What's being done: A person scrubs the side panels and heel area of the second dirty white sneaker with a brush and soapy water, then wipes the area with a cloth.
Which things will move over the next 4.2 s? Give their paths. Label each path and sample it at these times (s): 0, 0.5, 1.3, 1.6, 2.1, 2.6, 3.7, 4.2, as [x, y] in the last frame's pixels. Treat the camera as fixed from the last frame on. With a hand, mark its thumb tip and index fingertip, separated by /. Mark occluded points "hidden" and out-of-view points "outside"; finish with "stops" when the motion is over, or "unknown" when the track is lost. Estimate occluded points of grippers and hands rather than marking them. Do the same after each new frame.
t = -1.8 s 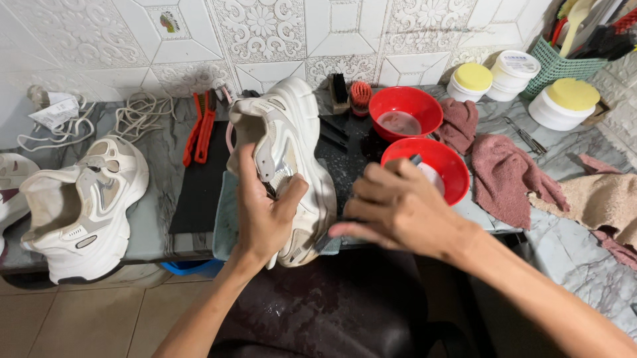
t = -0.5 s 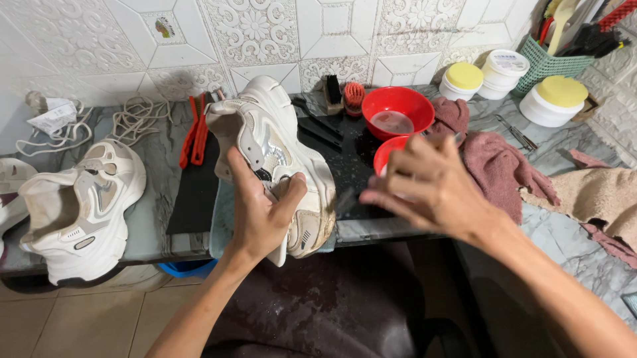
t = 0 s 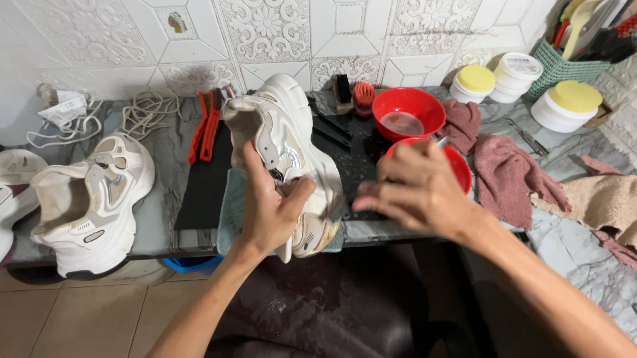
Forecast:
dirty white chunky sneaker: [291, 164] [287, 164] [264, 159] [272, 154] [280, 155] [302, 165] [320, 164] [293, 155]
black long-handled scrub brush: [393, 177] [384, 189] [428, 138] [444, 168] [441, 156] [403, 196] [412, 179] [445, 172]
left hand: [307, 177]/[270, 134] [300, 173]/[269, 131] [274, 157]/[231, 125] [298, 175]/[252, 146] [312, 180]/[239, 137] [320, 198]/[265, 145] [325, 207]/[312, 144] [312, 184]/[258, 138]
right hand: [349, 224]/[358, 209] [350, 230]/[354, 220] [427, 150]/[429, 131] [450, 174]/[438, 169] [452, 167]/[439, 157] [377, 222]/[382, 209] [386, 200]/[389, 194] [456, 174]/[440, 165]

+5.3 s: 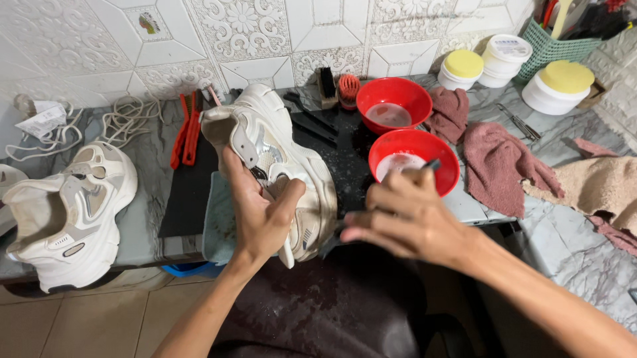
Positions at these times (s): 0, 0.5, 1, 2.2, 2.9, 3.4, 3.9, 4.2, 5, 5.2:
dirty white chunky sneaker: [279, 169] [275, 166] [258, 165] [244, 172] [248, 181] [256, 184] [263, 184] stops
black long-handled scrub brush: [380, 206] [376, 211] [359, 222] [418, 155] [349, 227] [356, 234] [418, 165] [427, 167] [363, 216] [349, 236]
left hand: [297, 181]/[229, 132] [290, 172]/[237, 130] [276, 177]/[219, 134] [252, 172]/[207, 146] [255, 182]/[210, 148] [261, 190]/[218, 147] [272, 197]/[232, 145] [274, 202]/[239, 146] [272, 202]/[238, 150] [268, 203]/[235, 151]
right hand: [346, 233]/[354, 219] [343, 230]/[356, 228] [333, 225]/[344, 218] [390, 176]/[393, 167] [325, 238]/[328, 237] [328, 246]/[328, 241] [400, 170]/[404, 155] [425, 167]/[430, 165] [321, 247]/[341, 235] [314, 257]/[335, 245]

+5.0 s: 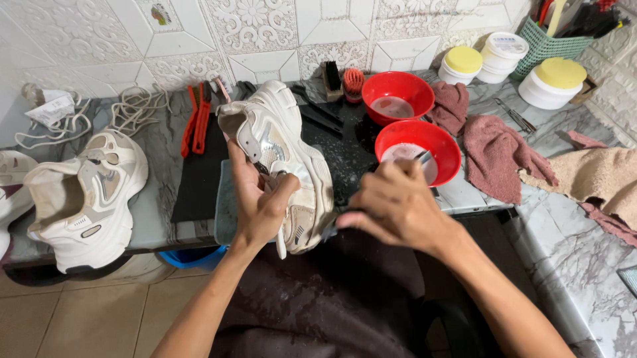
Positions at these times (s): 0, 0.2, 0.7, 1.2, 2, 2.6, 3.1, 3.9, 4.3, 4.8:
dirty white chunky sneaker: [282, 166] [282, 165] [283, 164] [276, 160] [270, 159] [273, 161] [285, 163] [291, 168] [290, 167] [281, 165]
black long-handled scrub brush: [375, 197] [362, 215] [366, 218] [372, 199] [415, 171] [442, 150] [389, 191] [379, 180] [359, 227] [366, 212]
left hand: [288, 184]/[256, 133] [284, 185]/[254, 134] [287, 184]/[258, 134] [287, 180]/[261, 131] [279, 185]/[250, 134] [284, 182]/[255, 135] [291, 177]/[272, 131] [291, 200]/[281, 154] [286, 195]/[275, 148] [284, 196]/[268, 152]
right hand: [335, 225]/[353, 215] [330, 234]/[348, 224] [335, 229]/[354, 219] [336, 217]/[356, 210] [385, 180]/[392, 171] [439, 156]/[438, 150] [353, 218]/[350, 207] [351, 218]/[345, 209] [346, 232]/[343, 225] [347, 221]/[339, 220]

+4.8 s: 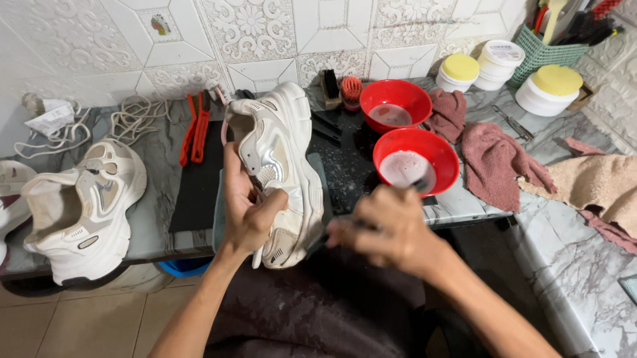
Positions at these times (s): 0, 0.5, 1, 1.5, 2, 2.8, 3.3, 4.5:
dirty white chunky sneaker: [281, 171] [273, 166] [256, 160] [245, 159] [236, 155] [254, 159] [236, 151] [247, 147]
black long-handled scrub brush: [366, 219] [370, 184] [343, 220] [343, 230] [395, 168] [440, 155] [353, 247] [376, 225]
left hand: [284, 201]/[268, 157] [276, 196]/[258, 152] [265, 191]/[244, 147] [258, 189]/[232, 146] [247, 184]/[217, 142] [262, 179]/[233, 138] [254, 176]/[220, 140] [259, 175]/[225, 131]
right hand: [346, 228]/[339, 226] [342, 198]/[343, 193] [321, 225]/[327, 222] [317, 234]/[323, 230] [371, 178]/[373, 165] [434, 163]/[422, 152] [341, 239]/[339, 233] [358, 220]/[355, 216]

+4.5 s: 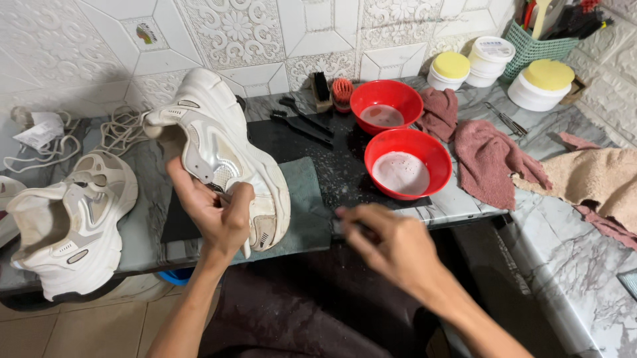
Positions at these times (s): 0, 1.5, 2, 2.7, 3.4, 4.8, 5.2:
dirty white chunky sneaker: [227, 157] [219, 149] [214, 147] [218, 149] [197, 138] [220, 151] [222, 152]
black long-handled scrub brush: [363, 229] [321, 239] [327, 238] [340, 223] [314, 257] [308, 193] [308, 193]
large dusty-pink cloth: [492, 161] [492, 161] [492, 161] [492, 161] [492, 161] [505, 150] [294, 209]
left hand: [242, 184]/[202, 142] [246, 180]/[202, 141] [239, 178]/[201, 139] [239, 177]/[206, 145] [213, 162]/[170, 139] [231, 164]/[191, 137] [240, 173]/[205, 155]
right hand: [345, 225]/[343, 220] [316, 220]/[311, 222] [317, 226]/[316, 228] [324, 213]/[318, 203] [302, 249]/[296, 226] [506, 138]/[513, 129] [304, 234]/[295, 210]

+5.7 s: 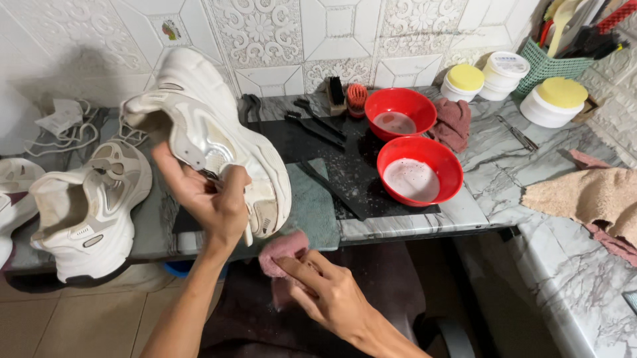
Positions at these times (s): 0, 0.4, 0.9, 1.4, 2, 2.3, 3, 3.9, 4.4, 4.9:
dirty white chunky sneaker: [214, 142] [225, 148] [251, 153] [247, 151] [214, 140] [208, 141] [282, 162] [286, 168] [260, 156] [226, 145]
black long-handled scrub brush: [331, 190] [331, 190] [331, 190] [331, 190] [331, 190] [331, 190] [331, 190] [333, 191] [334, 191] [363, 114]
large dusty-pink cloth: [283, 261] [304, 204] [304, 173] [312, 147] [282, 255] [471, 205] [482, 170] stops
left hand: [242, 183]/[210, 145] [251, 193]/[222, 155] [259, 204]/[237, 167] [254, 191]/[233, 169] [228, 165]/[176, 131] [215, 153]/[149, 126] [268, 165]/[240, 131] [281, 174]/[273, 152] [275, 160]/[263, 157] [276, 150]/[251, 168]
right hand: [291, 269]/[285, 258] [300, 207]/[293, 192] [309, 171]/[298, 153] [314, 182]/[314, 159] [290, 275]/[292, 262] [485, 191]/[482, 179] [301, 211]/[323, 153] [316, 185]/[320, 159] [326, 197]/[335, 179] [378, 128]/[377, 120]

